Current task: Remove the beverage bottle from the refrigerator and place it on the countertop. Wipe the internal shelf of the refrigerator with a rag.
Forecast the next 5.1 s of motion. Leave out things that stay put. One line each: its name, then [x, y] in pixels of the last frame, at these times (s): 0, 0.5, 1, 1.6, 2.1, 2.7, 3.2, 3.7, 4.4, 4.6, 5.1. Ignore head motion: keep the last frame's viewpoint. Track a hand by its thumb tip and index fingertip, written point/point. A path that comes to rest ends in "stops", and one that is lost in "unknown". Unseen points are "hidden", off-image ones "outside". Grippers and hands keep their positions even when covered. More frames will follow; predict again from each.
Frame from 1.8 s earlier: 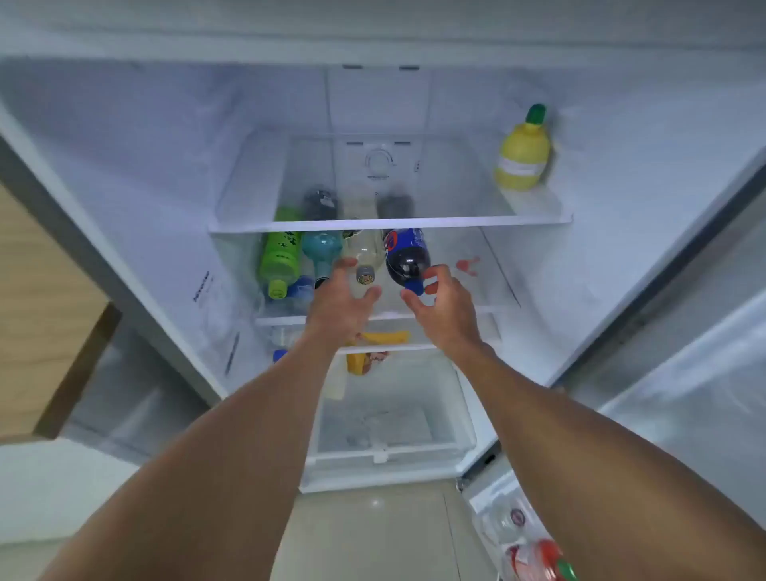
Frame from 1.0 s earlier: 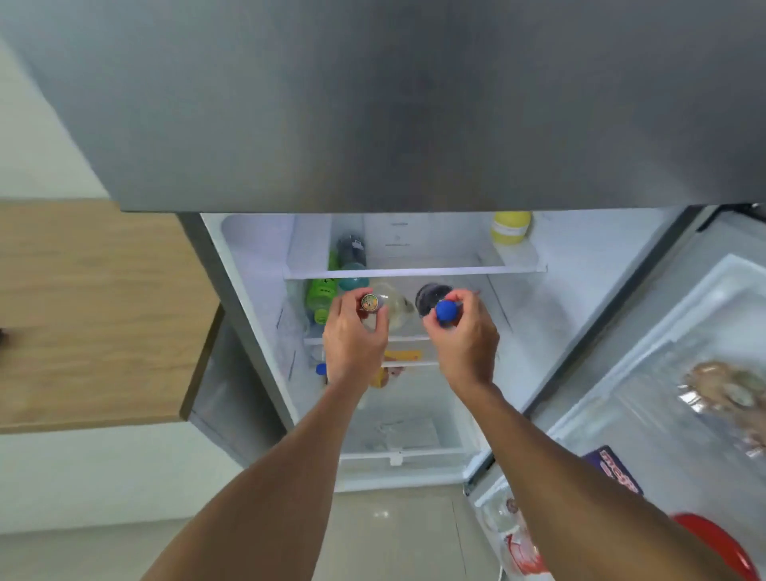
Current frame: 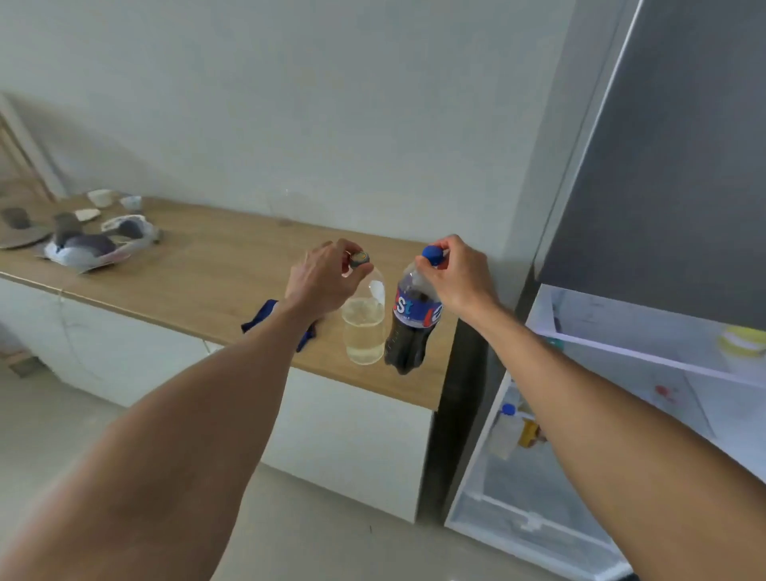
Pepsi bottle with blue cap: [414, 314] [396, 289] [403, 271] stops
clear bottle of pale yellow drink: [364, 314] [364, 291] [360, 263] stops
green tea bottle: [524, 344] [524, 344] [524, 344] [524, 344] [529, 349] [551, 428] [375, 375] [350, 317] stops
teal drink bottle with black cap: [548, 336] [548, 336] [548, 336] [548, 336] [555, 341] [598, 436] [454, 409] [385, 322] stops
left hand: [371, 263]/[357, 251] [366, 253]/[357, 240] [443, 351]/[429, 343] [558, 376]/[538, 362] [541, 370]/[528, 360] [566, 392]/[552, 375] [388, 336]/[377, 315] [360, 287]/[354, 271] [262, 308]/[259, 286] [240, 324]/[241, 302] [269, 326]/[271, 311]
right hand: [418, 257]/[433, 249] [387, 238]/[402, 232] [507, 381]/[511, 377] [578, 376]/[581, 371] [564, 374]/[574, 368] [613, 385]/[623, 376] [467, 347]/[475, 336] [378, 266]/[385, 264] [301, 277]/[303, 258] [276, 307]/[283, 292] [295, 325]/[300, 314]

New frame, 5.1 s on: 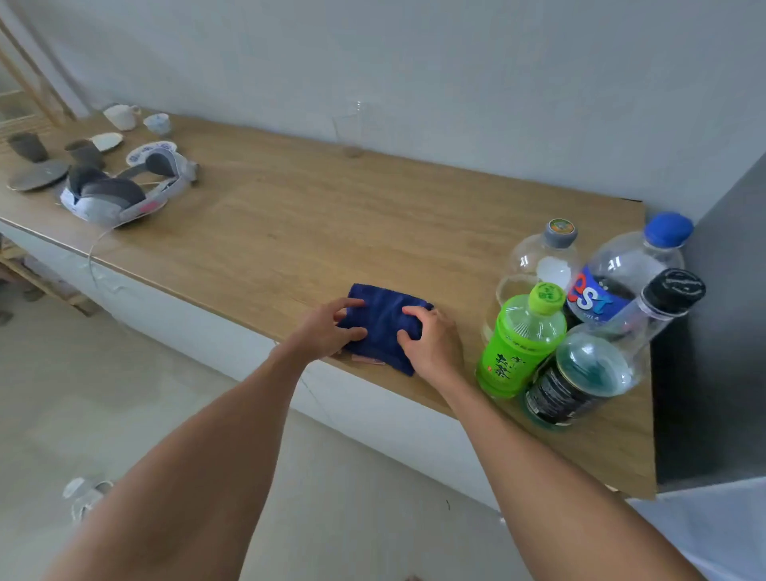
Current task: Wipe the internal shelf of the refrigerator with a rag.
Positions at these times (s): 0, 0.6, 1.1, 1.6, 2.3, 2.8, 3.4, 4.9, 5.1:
dark blue rag: [383, 327] [411, 423] outside outside outside outside outside outside outside
left hand: [364, 334]/[362, 307] [391, 454]/[396, 411] outside outside outside outside outside [761, 390]/[757, 363] [765, 386]/[765, 358]
right hand: [401, 335]/[404, 315] [453, 457]/[449, 422] outside outside outside outside outside outside outside

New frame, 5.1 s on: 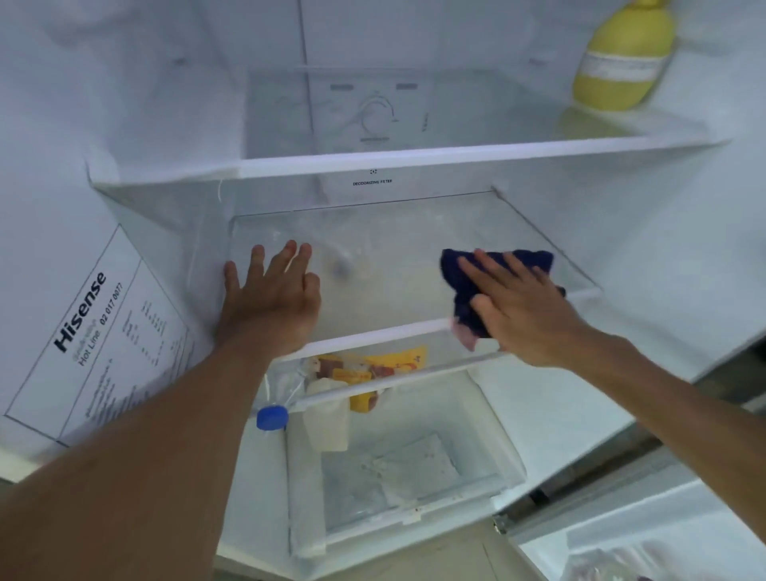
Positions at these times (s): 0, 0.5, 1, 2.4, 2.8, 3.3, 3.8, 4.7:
dark blue rag: [493, 289] [513, 285] [482, 271] [522, 258] [513, 258] [480, 242] [397, 282] hidden
left hand: [305, 272]/[304, 240] [305, 275]/[303, 244] [307, 272]/[303, 241] [312, 270]/[302, 244] [312, 272]/[302, 243] [312, 277]/[304, 253] [359, 270]/[329, 286] unknown
right hand: [488, 314]/[483, 305] [490, 319]/[492, 289] [454, 282]/[465, 279] [512, 266]/[507, 275] [487, 274]/[491, 257] [458, 256]/[464, 243] [424, 270]/[442, 251] unknown

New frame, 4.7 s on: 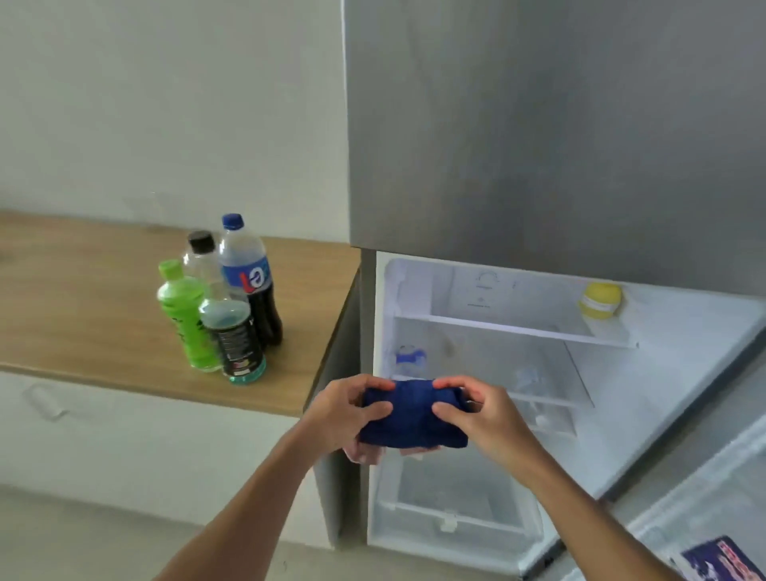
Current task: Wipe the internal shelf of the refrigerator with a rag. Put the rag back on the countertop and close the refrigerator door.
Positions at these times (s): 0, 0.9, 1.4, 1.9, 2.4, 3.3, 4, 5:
dark blue rag: [413, 414] [67, 338] [125, 338] [117, 344] stops
lower refrigerator door: [706, 515] [706, 515] [706, 515] [706, 515] [706, 515] outside outside [528, 482]
left hand: [390, 406]/[395, 391] [22, 343]/[51, 310] [89, 345]/[101, 324] [23, 360]/[33, 318] [330, 377]/[323, 257] [743, 260]/outside [591, 256]/[609, 155] [461, 234]/[471, 152]
right hand: [439, 409]/[435, 389] [92, 344]/[85, 316] [127, 349]/[145, 327] [57, 384]/[107, 336] outside/[590, 471] outside outside [607, 370]/[621, 306]

